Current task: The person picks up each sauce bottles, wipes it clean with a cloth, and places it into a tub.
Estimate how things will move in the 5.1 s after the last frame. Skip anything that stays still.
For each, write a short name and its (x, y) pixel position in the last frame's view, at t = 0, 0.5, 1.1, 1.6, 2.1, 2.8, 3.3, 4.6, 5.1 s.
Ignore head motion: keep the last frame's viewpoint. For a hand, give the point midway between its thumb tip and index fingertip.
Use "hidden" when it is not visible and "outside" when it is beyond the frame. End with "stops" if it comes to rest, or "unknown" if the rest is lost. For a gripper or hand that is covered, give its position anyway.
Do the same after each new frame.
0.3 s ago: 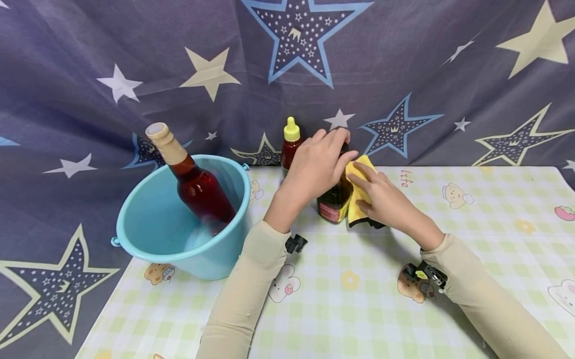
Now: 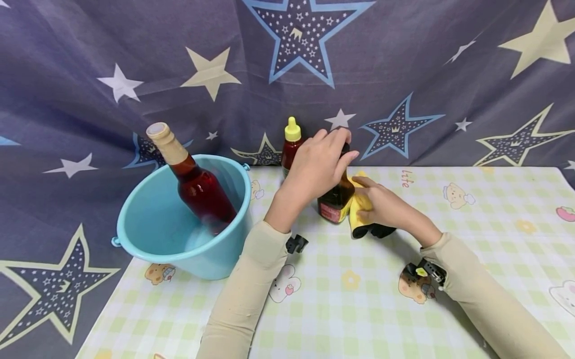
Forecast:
yellow and black cloth: (364, 207) (363, 208) (363, 208) (363, 207) (373, 182) (363, 162) (363, 166) (359, 179) (358, 181)
left hand: (345, 148) (345, 147) (344, 148) (341, 152) (339, 149) (334, 153) (337, 147) stops
right hand: (346, 202) (344, 204) (343, 204) (344, 204) (356, 176) (350, 164) (349, 166) (345, 176) (345, 181)

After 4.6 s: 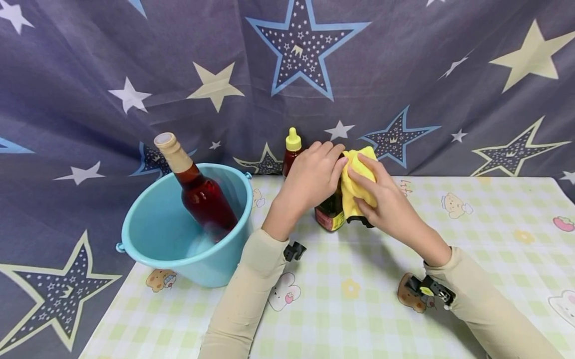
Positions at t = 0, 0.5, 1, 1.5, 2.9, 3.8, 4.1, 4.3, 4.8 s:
yellow and black cloth: (358, 186) (357, 189) (357, 192) (357, 196) (357, 203) (357, 219) (360, 219) (368, 211) (364, 179)
right hand: (344, 184) (344, 189) (345, 192) (345, 194) (344, 197) (343, 213) (344, 210) (348, 202) (351, 171)

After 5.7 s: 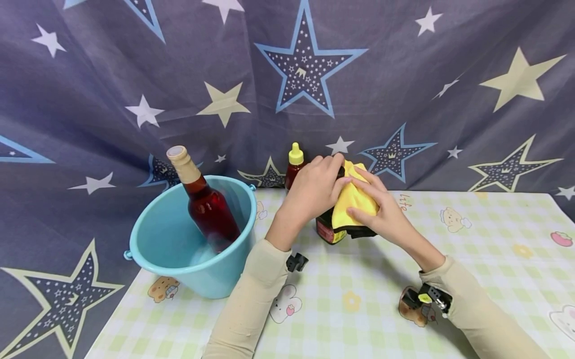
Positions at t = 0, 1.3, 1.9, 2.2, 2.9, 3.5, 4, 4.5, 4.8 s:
yellow and black cloth: (355, 200) (357, 211) (358, 214) (359, 213) (359, 216) (359, 222) (358, 230) (359, 229) (363, 219)
right hand: (341, 194) (343, 205) (343, 207) (344, 207) (344, 208) (345, 216) (343, 221) (345, 222) (348, 211)

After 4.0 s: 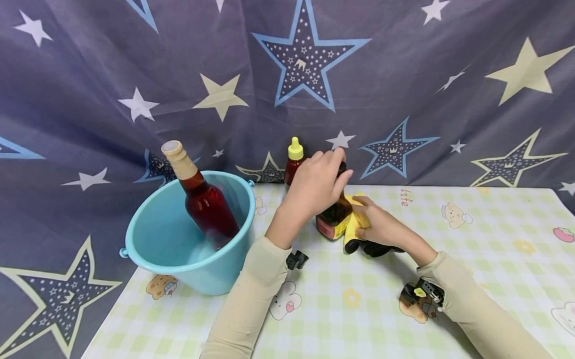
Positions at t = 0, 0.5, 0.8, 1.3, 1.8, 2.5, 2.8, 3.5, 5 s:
yellow and black cloth: (358, 226) (359, 225) (363, 216) (358, 188) (352, 196) (353, 198) (353, 200) (356, 203) (359, 216)
right hand: (344, 218) (345, 219) (348, 207) (347, 184) (337, 194) (338, 197) (338, 197) (339, 201) (343, 212)

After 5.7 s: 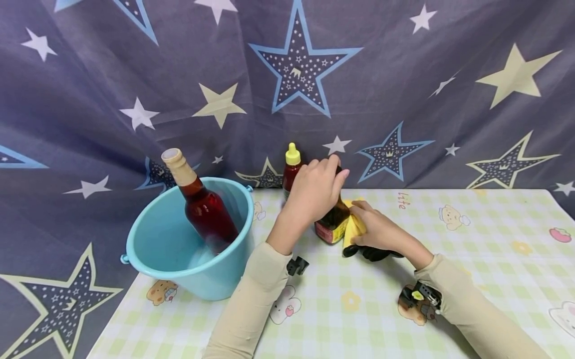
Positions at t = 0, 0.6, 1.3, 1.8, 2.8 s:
dark soy sauce bottle: (333, 214) (334, 215) (334, 214) (333, 206) (314, 189)
left hand: (334, 171) (335, 173) (332, 174) (328, 161) (321, 118)

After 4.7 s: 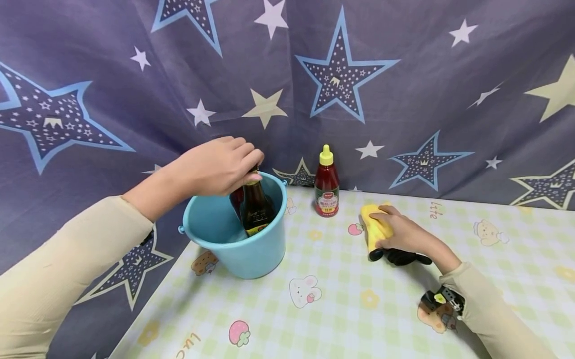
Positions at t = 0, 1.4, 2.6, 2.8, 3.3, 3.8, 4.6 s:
dark soy sauce bottle: (256, 207) (257, 224) (227, 227) stops
left hand: (251, 171) (253, 211) (223, 202) (220, 201) (223, 202) (242, 194) (345, 121)

